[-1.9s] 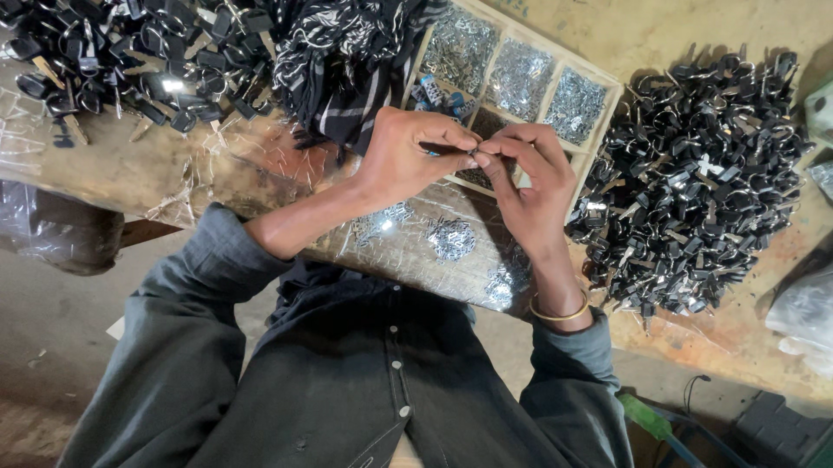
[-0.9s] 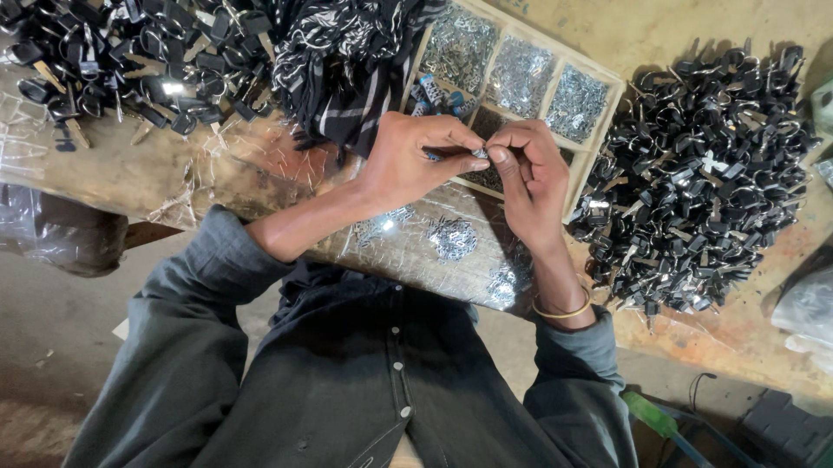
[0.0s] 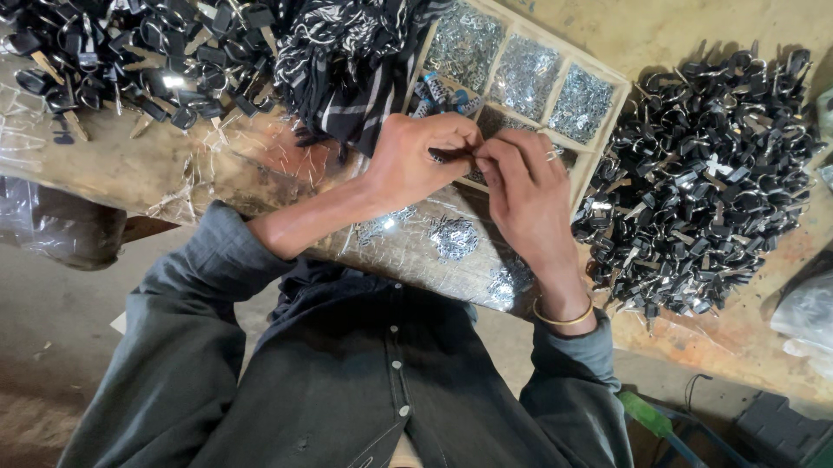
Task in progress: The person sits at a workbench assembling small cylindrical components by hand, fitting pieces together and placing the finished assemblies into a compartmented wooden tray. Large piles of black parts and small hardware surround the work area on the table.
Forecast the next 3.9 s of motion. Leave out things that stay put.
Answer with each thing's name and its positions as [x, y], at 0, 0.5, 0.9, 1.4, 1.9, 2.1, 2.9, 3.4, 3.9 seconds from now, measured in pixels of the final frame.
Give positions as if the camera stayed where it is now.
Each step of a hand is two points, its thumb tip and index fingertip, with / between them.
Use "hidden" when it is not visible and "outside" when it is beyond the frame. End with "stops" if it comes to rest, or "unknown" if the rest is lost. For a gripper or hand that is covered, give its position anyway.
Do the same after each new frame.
metal lock cylinder with blue ends: [463, 153] [480, 154] [484, 150] [485, 153] [484, 153] [483, 153] [484, 150] [484, 150] [479, 157]
right hand: [482, 162]/[489, 152] [512, 141]/[516, 139] [516, 145]/[516, 137] [509, 151]/[508, 143] [510, 148]/[503, 141] [506, 153]/[501, 147] [511, 146]/[509, 132] [520, 136]/[531, 140] [494, 150]/[499, 144]

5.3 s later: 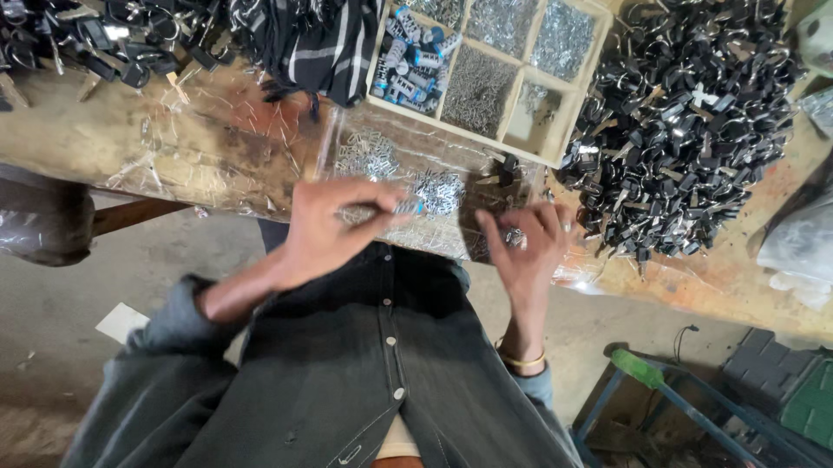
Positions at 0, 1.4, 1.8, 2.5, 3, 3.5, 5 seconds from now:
metal lock cylinder with blue ends: [401, 208] [403, 236] [343, 223] [370, 226] [341, 222] [356, 224] [405, 232]
left hand: [396, 216]/[392, 205] [387, 250]/[391, 233] [344, 231]/[336, 217] [366, 240]/[361, 222] [338, 235]/[332, 217] [352, 238]/[347, 219] [389, 246]/[393, 231]
right hand: [481, 216]/[503, 222] [411, 248]/[424, 230] [368, 239]/[372, 202] [383, 233]/[388, 215] [364, 239]/[367, 206] [385, 245]/[376, 232] [412, 244]/[421, 235]

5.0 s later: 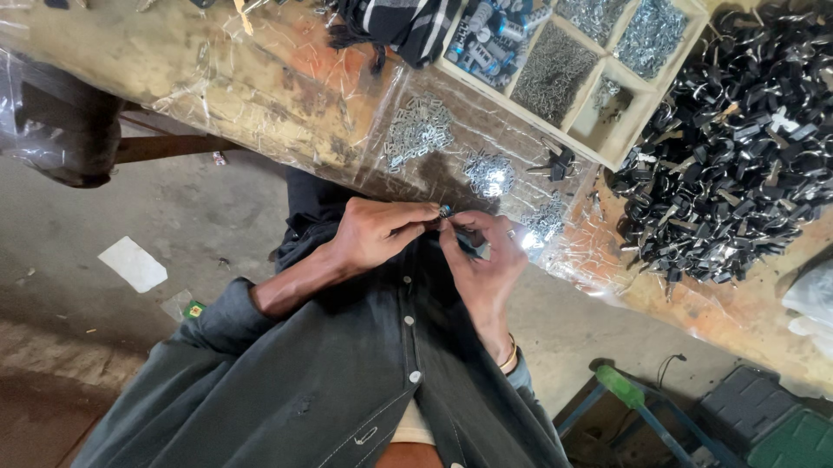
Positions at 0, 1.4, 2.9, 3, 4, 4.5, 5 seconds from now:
metal lock cylinder with blue ends: [441, 212] [443, 217] [448, 220] [451, 226] [445, 216] stops
left hand: [422, 224]/[430, 209] [430, 231]/[433, 217] [422, 238]/[434, 224] [426, 242]/[435, 228] [418, 227]/[432, 216] [434, 231]/[433, 214] [433, 228]/[433, 211]
right hand: [448, 225]/[460, 217] [451, 232]/[453, 217] [451, 240]/[472, 229] [453, 238]/[474, 226] [445, 234]/[459, 224] [482, 250]/[496, 234] [473, 232]/[481, 223]

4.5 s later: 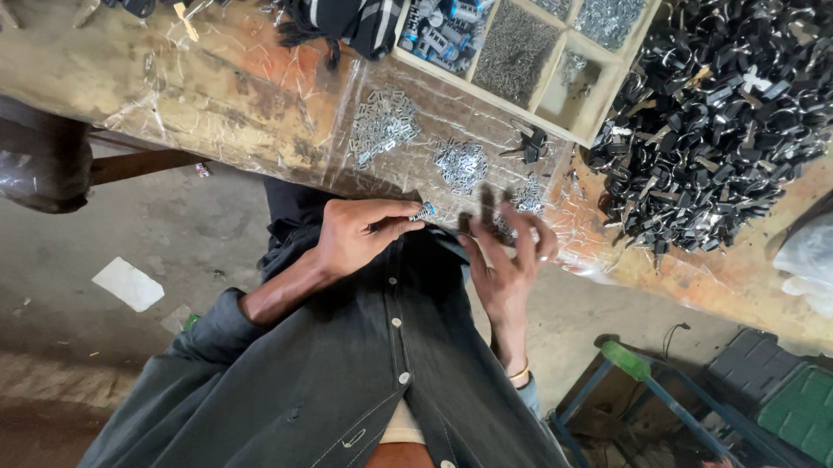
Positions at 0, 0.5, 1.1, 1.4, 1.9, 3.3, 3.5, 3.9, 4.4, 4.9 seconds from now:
metal lock cylinder with blue ends: [422, 212] [421, 211] [427, 208] [428, 210] [431, 215] [422, 199] [419, 195] [417, 196] hidden hidden
black-headed keys on a ring: [530, 144] [530, 144] [530, 144] [530, 144] [543, 143] [480, 199] [488, 203] [463, 206] hidden hidden
left hand: [413, 224]/[411, 207] [412, 221]/[411, 204] [405, 224]/[414, 211] [419, 239]/[427, 226] [425, 221]/[429, 204] [417, 203]/[423, 188] [415, 199]/[421, 184] [416, 200]/[420, 184] [417, 261]/[416, 234] [427, 162]/[426, 143]
right hand: [465, 238]/[475, 221] [453, 222]/[460, 212] [427, 229]/[451, 211] [424, 245]/[439, 228] [524, 156]/[531, 144] [468, 209]/[491, 180] [473, 204]/[493, 189] [457, 211]/[464, 193] [562, 170]/[562, 151] [621, 163]/[624, 162]

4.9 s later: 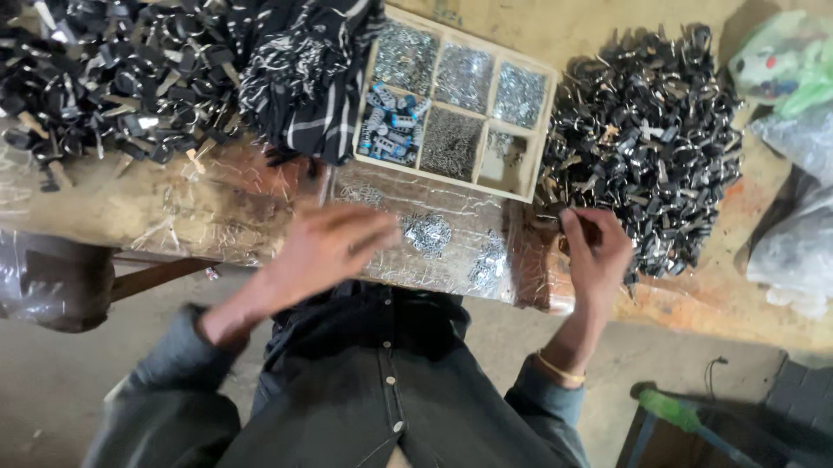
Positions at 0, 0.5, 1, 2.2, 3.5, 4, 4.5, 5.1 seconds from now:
metal lock cylinder with blue ends: hidden hidden [430, 124] [433, 146] stops
black-headed keys on a ring: [562, 218] [486, 211] [473, 207] stops
left hand: [395, 240]/[392, 224] [393, 126]/[412, 106] [419, 139]/[438, 122] [434, 154]/[434, 134] stops
right hand: [567, 214]/[571, 212] [478, 218]/[490, 206] [466, 162]/[465, 148] [448, 144]/[447, 134] [448, 140]/[447, 134] [459, 135]/[456, 120] [461, 129]/[465, 126] [457, 138]/[457, 130]

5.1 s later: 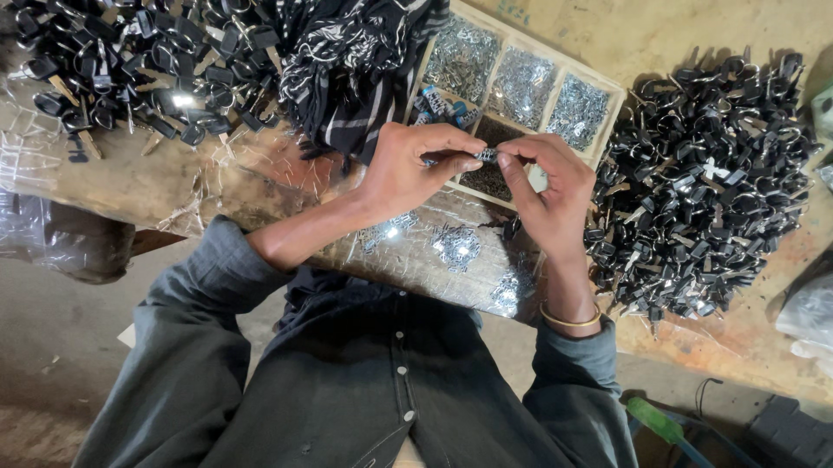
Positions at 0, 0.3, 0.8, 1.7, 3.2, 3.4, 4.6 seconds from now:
metal lock cylinder with blue ends: [482, 155] [478, 154] [478, 154] [484, 156] [485, 160] [475, 161] [415, 289]
left hand: [473, 164]/[480, 145] [470, 160]/[475, 145] [471, 161]/[474, 147] [471, 162]/[476, 146] [475, 166]/[479, 151] [475, 167]/[479, 153] [406, 295]/[410, 276]
right hand: [505, 155]/[507, 147] [496, 156]/[501, 146] [496, 157]/[498, 147] [493, 169]/[494, 153] [520, 153]/[523, 137] [498, 160]/[503, 147] [458, 318]/[505, 287]

